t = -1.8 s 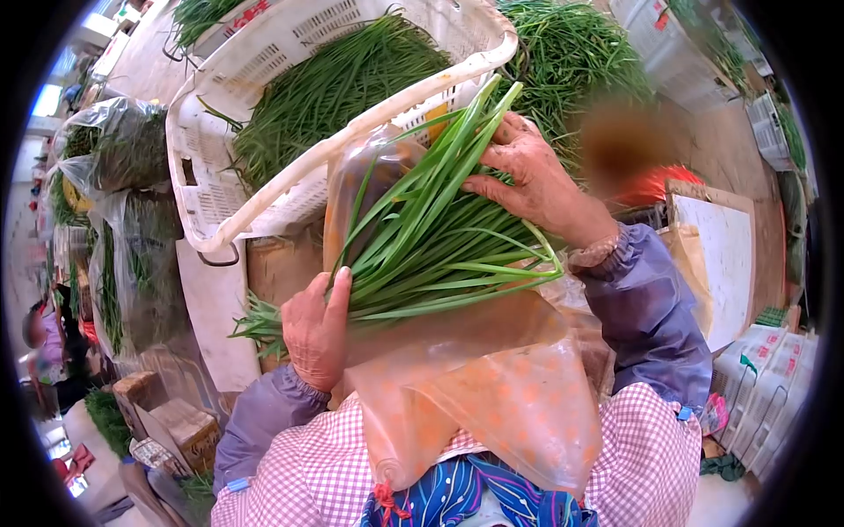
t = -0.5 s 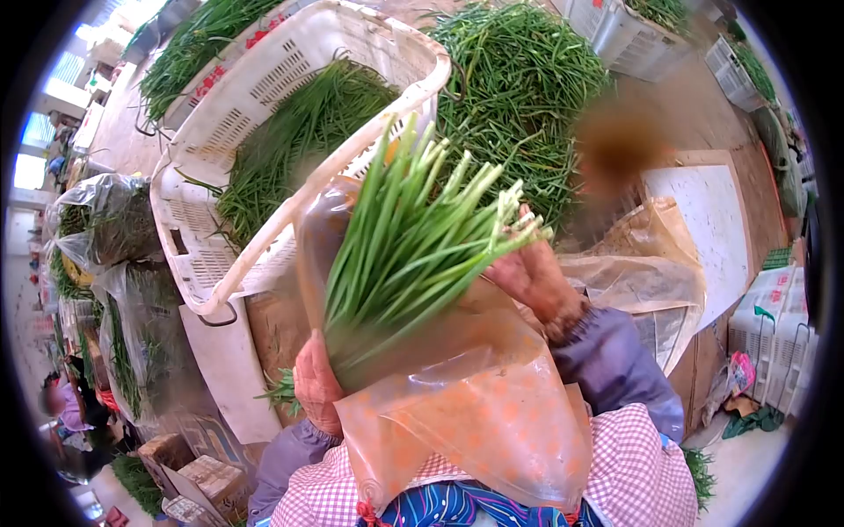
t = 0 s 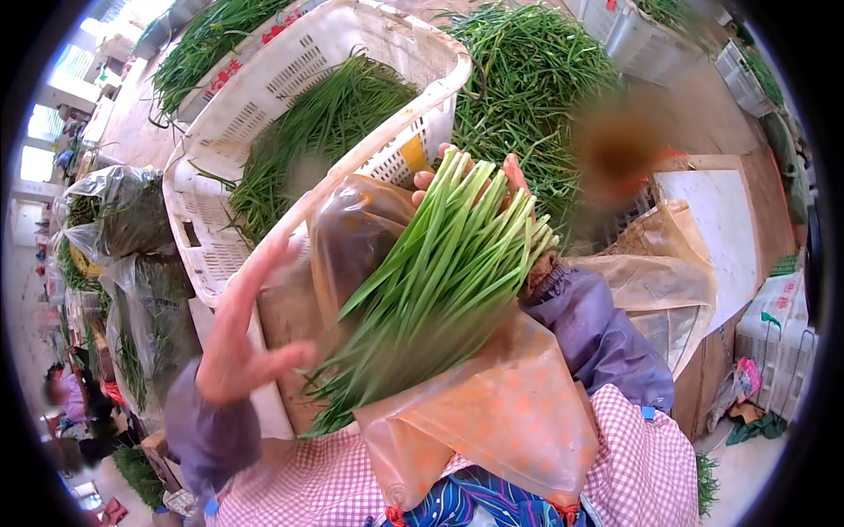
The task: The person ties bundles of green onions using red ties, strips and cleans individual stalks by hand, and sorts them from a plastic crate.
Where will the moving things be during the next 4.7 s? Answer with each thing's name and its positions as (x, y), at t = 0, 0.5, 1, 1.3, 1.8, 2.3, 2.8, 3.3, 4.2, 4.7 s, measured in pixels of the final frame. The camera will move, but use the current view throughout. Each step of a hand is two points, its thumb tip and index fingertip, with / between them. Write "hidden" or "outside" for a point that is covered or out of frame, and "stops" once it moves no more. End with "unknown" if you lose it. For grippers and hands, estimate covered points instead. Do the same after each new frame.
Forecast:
bunch of green onions: (429, 283) (486, 269) (451, 291) (451, 287) (568, 214) (577, 212) (569, 219) (563, 215) (568, 209) (568, 209)
left hand: (322, 361)/(283, 240) (484, 281)/(484, 221) (498, 284)/(502, 232) (514, 249)/(518, 201) (400, 302)/(418, 233) (473, 240)/(467, 241) (440, 177)/(447, 193) (433, 266)/(437, 256) (458, 267)/(458, 247) (454, 267)/(454, 247)
right hand: (514, 152)/(441, 148) (601, 192)/(546, 174) (500, 176)/(489, 149) (521, 116)/(508, 86) (713, 113)/(710, 104) (714, 141)/(704, 144) (712, 150)/(698, 148) (716, 154)/(702, 147) (711, 154)/(704, 146) (707, 156)/(703, 142)

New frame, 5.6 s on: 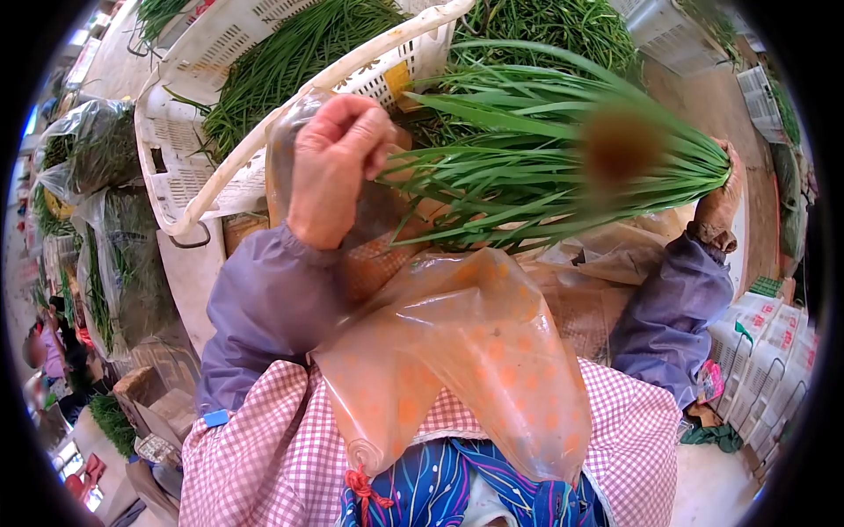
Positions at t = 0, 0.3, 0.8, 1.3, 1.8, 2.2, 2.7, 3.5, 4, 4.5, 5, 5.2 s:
bunch of green onions: (554, 158) (558, 148) (572, 150) (659, 168) (600, 127) (551, 70) (544, 59) (695, 139) (804, 250) (697, 241) (701, 175) (701, 175)
red tie: hidden hidden hidden hidden hidden (673, 126) (666, 62) (755, 233) stops
left hand: (379, 109)/(388, 116) (431, 202)/(428, 194) (363, 132)/(365, 152) (638, 220)/(663, 49) (620, 175)/(605, 68) (584, 105)/(546, 35) (567, 92)/(540, 32) (733, 151)/(717, 74) unknown
right hand: (719, 147)/(706, 140) (720, 150)/(709, 143) (734, 155)/(725, 147) (700, 98)/(716, 85) (693, 127)/(687, 67) (641, 133)/(645, 127) (669, 84)/(669, 90) (676, 216)/(743, 140) (803, 258)/(781, 242) (707, 232)/(711, 213) (765, 214)/(761, 191) (736, 119)/(711, 69)

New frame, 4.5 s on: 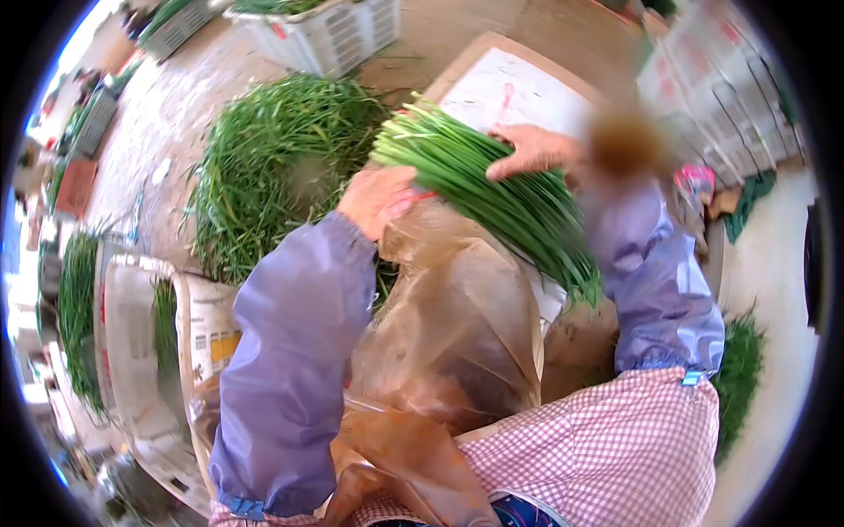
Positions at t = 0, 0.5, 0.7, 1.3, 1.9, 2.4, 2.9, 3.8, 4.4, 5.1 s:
bunch of green onions: (494, 191) (486, 206) stops
bunch of green onions: hidden hidden hidden hidden hidden (173, 308) (146, 341) (132, 376) (204, 457) (226, 415)
left hand: (402, 170)/(405, 171) (287, 238)/(297, 214) (188, 292)/(196, 259) (239, 453)/(237, 430) (169, 314)/(149, 312) (178, 321)/(165, 313) (146, 339)/(137, 330) (119, 402)/(104, 382) (199, 498)/(228, 463) (273, 483)/(278, 446)
right hand: (490, 173)/(486, 139) (318, 261)/(287, 250) (186, 300)/(167, 271) (318, 246)/(314, 242) (175, 330)/(174, 317) (175, 329)/(169, 318) (175, 333)/(170, 320) (92, 333)/(89, 323) (143, 352)/(136, 338) (179, 327)/(175, 319)

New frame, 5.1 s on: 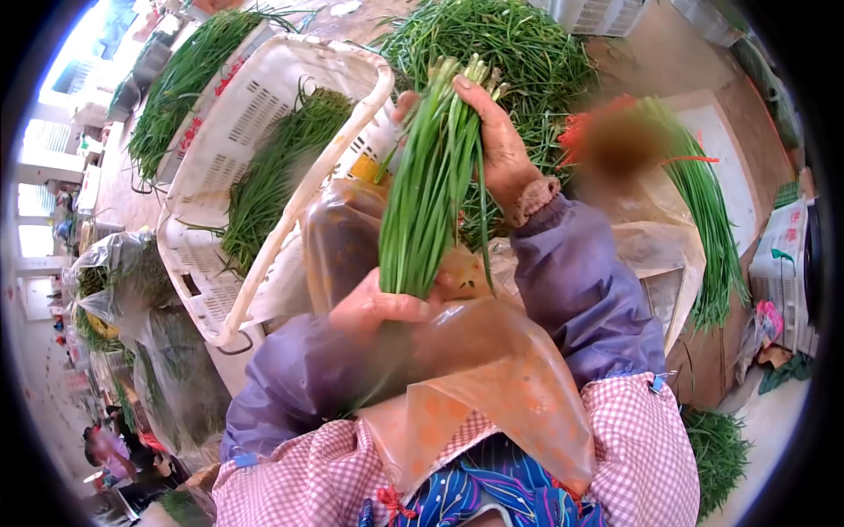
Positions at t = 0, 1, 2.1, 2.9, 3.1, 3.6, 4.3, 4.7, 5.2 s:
bunch of green onions: (425, 204) (331, 244) (344, 242) (341, 239) (347, 236) (351, 235) (352, 235) (354, 248) (371, 247)
left hand: (421, 316)/(442, 278) (325, 339)/(331, 327) (344, 342)/(343, 320) (317, 337)/(336, 320) (323, 332)/(342, 315) (326, 327)/(341, 317) (338, 335)/(345, 311) (343, 341)/(353, 310) (353, 345)/(359, 292)
right hand: (455, 85)/(430, 81) (500, 148)/(503, 126) (410, 183)/(415, 198) (448, 126)/(444, 131) (399, 196)/(401, 200) (459, 127)/(454, 131) (475, 106)/(467, 105) (357, 209)/(345, 197) (405, 199)/(419, 179)

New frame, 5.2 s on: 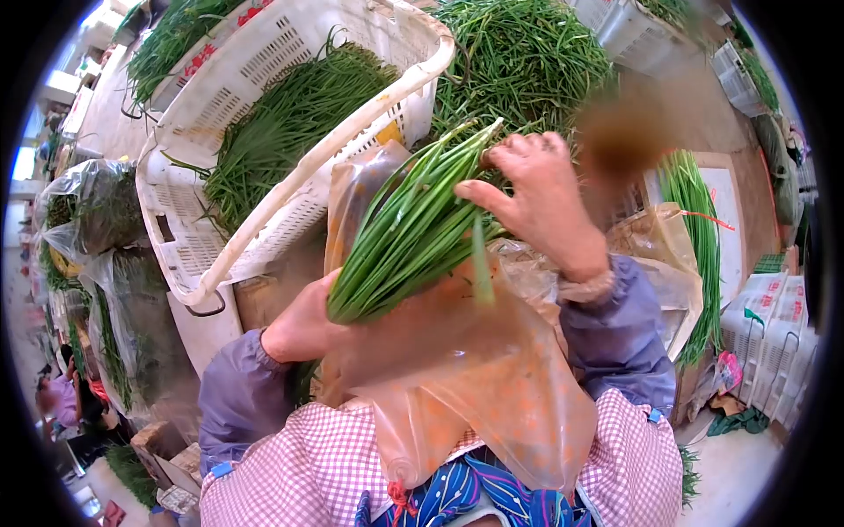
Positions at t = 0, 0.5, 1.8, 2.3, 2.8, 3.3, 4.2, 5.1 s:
bunch of green onions: (409, 227) (415, 233) (408, 244) (399, 258) (420, 256) (415, 250) (431, 246) (410, 277)
left hand: (370, 335)/(384, 275) (376, 333)/(380, 274) (327, 297)/(342, 242) (342, 318)/(329, 247) (336, 322)/(344, 257) (348, 322)/(346, 256) (339, 322)/(343, 260) (341, 329)/(360, 267)
right hand: (469, 185)/(486, 168) (564, 172)/(564, 143) (516, 191)/(514, 143) (457, 174)/(456, 167) (591, 179)/(598, 154) (513, 238)/(504, 224) (550, 169)/(549, 172) (471, 258)/(452, 200)

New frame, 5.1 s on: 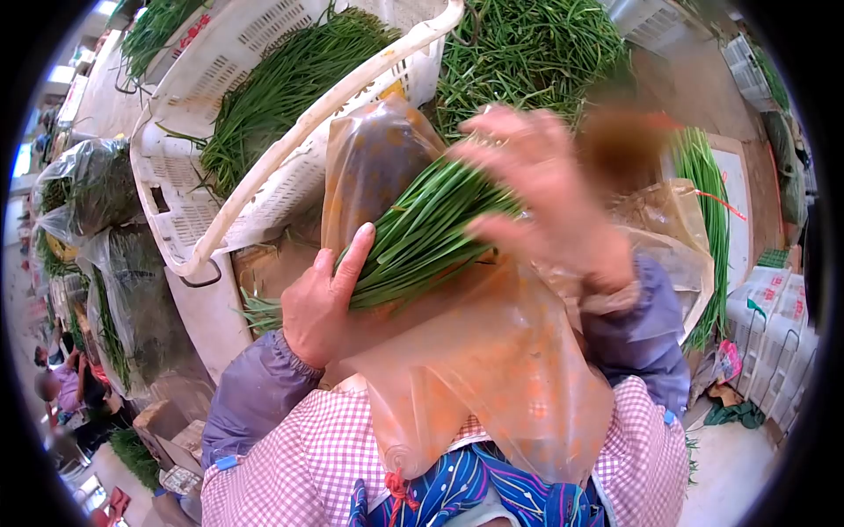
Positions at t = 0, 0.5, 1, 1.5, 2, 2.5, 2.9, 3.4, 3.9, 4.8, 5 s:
bunch of green onions: (415, 237) (435, 240) (451, 241) (444, 235) (442, 232) (432, 244) (435, 247) (438, 241) (433, 248) (430, 224) (415, 209)
left hand: (341, 294)/(362, 226) (342, 296)/(342, 236) (342, 289)/(369, 252) (352, 295)/(352, 245) (353, 291)/(346, 242) (349, 294)/(352, 245) (352, 294)/(358, 246) (357, 293)/(360, 240) (357, 295)/(356, 240) (355, 289)/(335, 232) (340, 294)/(324, 235)
right hand: (483, 215)/(464, 150) (576, 99)/(561, 119) (588, 135)/(602, 114) (594, 132)/(588, 141) (622, 146)/(628, 138) (500, 199)/(481, 189) (492, 178)/(481, 167) (586, 103)/(578, 105) (501, 118)/(494, 156) (582, 100)/(581, 106) (555, 167)/(549, 164)

